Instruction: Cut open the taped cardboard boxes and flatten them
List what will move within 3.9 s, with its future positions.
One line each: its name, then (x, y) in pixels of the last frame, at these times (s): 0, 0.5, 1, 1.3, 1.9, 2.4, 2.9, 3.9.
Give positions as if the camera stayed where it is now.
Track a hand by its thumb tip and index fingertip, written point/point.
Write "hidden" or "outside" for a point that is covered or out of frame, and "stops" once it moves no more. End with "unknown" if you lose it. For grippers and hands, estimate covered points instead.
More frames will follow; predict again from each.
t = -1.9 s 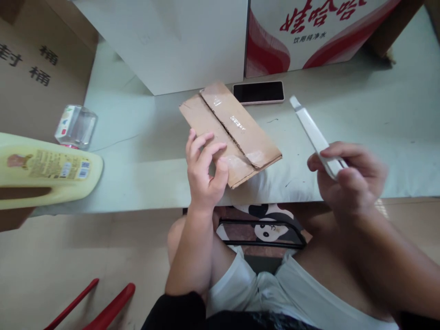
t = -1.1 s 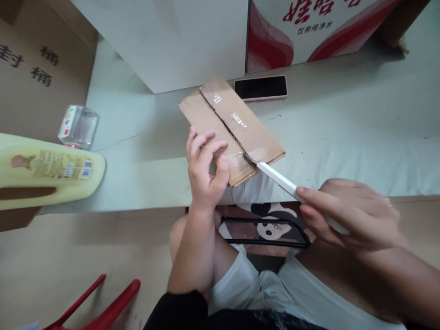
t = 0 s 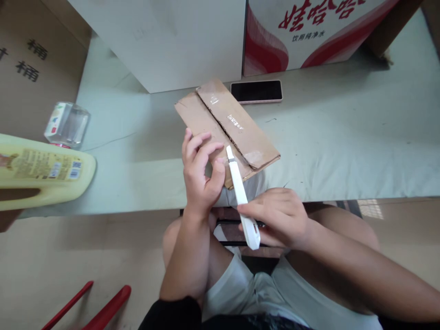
white utility knife: (241, 197) (249, 196) (256, 205) (259, 207) (260, 202) (266, 208) (274, 213) (292, 211)
right hand: (240, 227)/(237, 213) (239, 217)/(231, 217) (249, 226)/(238, 226) (248, 225)/(239, 226) (247, 218)/(241, 224) (254, 224)/(245, 230) (264, 225)/(254, 239) (291, 232)/(283, 241)

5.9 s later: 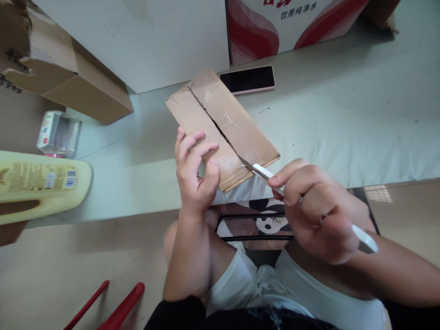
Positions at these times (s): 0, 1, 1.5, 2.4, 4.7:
white utility knife: (302, 200) (295, 185) (280, 142) (275, 143) (275, 143)
small taped cardboard box: (223, 130) (218, 122) (186, 120) (217, 123) (213, 145)
left hand: (214, 159)/(218, 148) (215, 169)/(187, 129) (152, 153)/(157, 128) (182, 156)/(169, 142) (143, 157)/(162, 144)
right hand: (327, 232)/(298, 228) (258, 221)/(271, 222) (257, 160)/(258, 151) (253, 159)/(249, 156) (295, 133)/(283, 123)

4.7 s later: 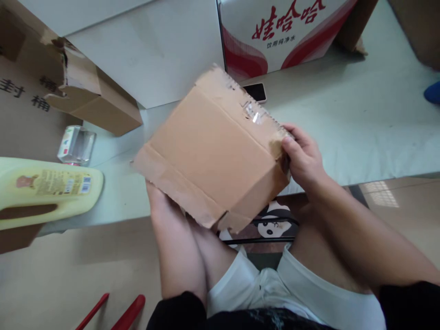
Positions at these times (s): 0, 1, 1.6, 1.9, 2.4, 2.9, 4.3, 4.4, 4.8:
small taped cardboard box: (213, 151) (200, 119) outside outside outside outside hidden hidden hidden
cardboard box with torn, ribbed flaps: (96, 94) (96, 94) (96, 94) (96, 94) (96, 94) (96, 94) (200, 174) (201, 174) (195, 156)
left hand: (155, 161)/(170, 151) (128, 158)/(143, 152) (139, 156)/(139, 158) (140, 156)/(138, 158) (139, 165)/(133, 160) (118, 175)/(104, 172) (75, 145)/(141, 139) (61, 150)/(126, 147) (80, 160)/(114, 162)
right hand: (280, 138)/(271, 131) (241, 169)/(258, 182) outside (386, 67)/(406, 48) (338, 99)/(342, 95) (188, 114)/(180, 103) (245, 186)/(227, 192) (248, 184)/(231, 188) (244, 182)/(222, 175)

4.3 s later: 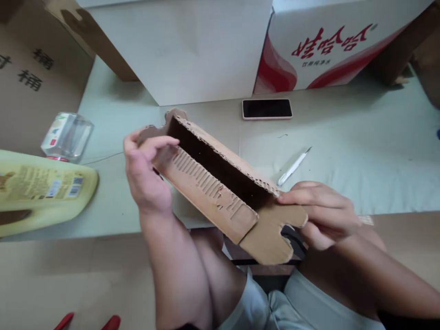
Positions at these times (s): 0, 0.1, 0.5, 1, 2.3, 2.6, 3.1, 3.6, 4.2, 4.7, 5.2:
cardboard box with torn, ribbed flaps: (219, 186) (220, 186) (217, 165) (221, 172) (223, 174) (223, 175) (224, 175) (224, 175) (224, 174) (217, 168) (219, 124)
left hand: (102, 145)/(175, 144) (79, 149)/(158, 152) (104, 166)/(145, 171) (92, 177)/(123, 180) (178, 156)/(175, 150) (177, 157)/(187, 153) (177, 160)/(191, 152) (179, 164)/(192, 154) (179, 162)/(195, 152) (165, 162)/(176, 147) (176, 147)/(191, 154)
right hand: (296, 214)/(280, 221) (298, 211)/(282, 216) (288, 206)/(276, 200) (276, 196)/(273, 182) (269, 196)/(262, 183) (268, 198)/(261, 184) (268, 199)/(262, 184) (268, 198)/(262, 184) (268, 198)/(261, 184) (271, 179)/(276, 152) (283, 204)/(280, 159)

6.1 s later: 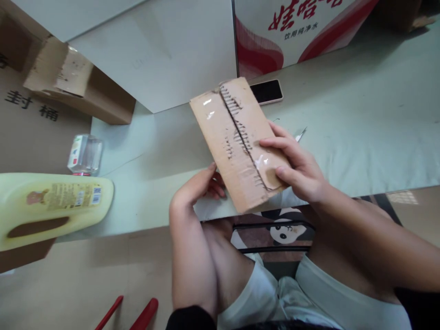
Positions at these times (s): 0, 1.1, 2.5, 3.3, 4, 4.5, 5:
cardboard box with torn, ribbed flaps: (241, 144) (223, 152) stops
left hand: (224, 164)/(223, 176) (216, 165)/(207, 141) (215, 167)/(208, 149) (220, 173)/(211, 146) (223, 174)/(216, 150) stops
right hand: (272, 177)/(255, 147) (259, 183)/(245, 160) (258, 172)/(242, 161) (261, 169)/(241, 160) (261, 169)/(235, 166) (260, 169)/(234, 169) (258, 170)/(236, 174)

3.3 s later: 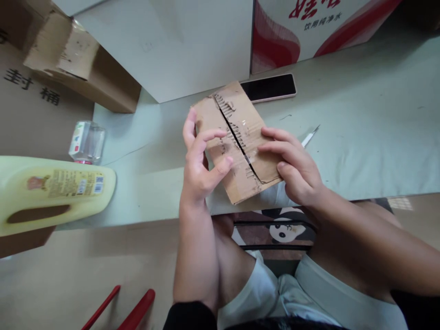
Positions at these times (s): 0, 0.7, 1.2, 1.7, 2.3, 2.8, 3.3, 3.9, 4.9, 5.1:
white utility knife: (307, 140) (307, 140) (307, 140) (307, 140) (307, 140) (312, 131) (303, 153) (287, 195) (278, 191) (287, 195)
cardboard box with torn, ribbed flaps: (238, 143) (236, 143) (237, 143) (238, 142) (239, 142) (240, 141) (238, 138) (241, 133) stops
left hand: (234, 166)/(224, 137) (236, 167)/(228, 142) (235, 165)/(227, 143) (235, 166)/(225, 143) (233, 164)/(226, 141) (229, 157)/(225, 139) (224, 144)/(223, 136) (237, 153)/(227, 132) stops
right hand: (276, 164)/(255, 153) (275, 164)/(248, 159) (275, 164)/(248, 162) (272, 165)/(248, 168) (292, 151)/(286, 142) (295, 158)/(304, 140) unknown

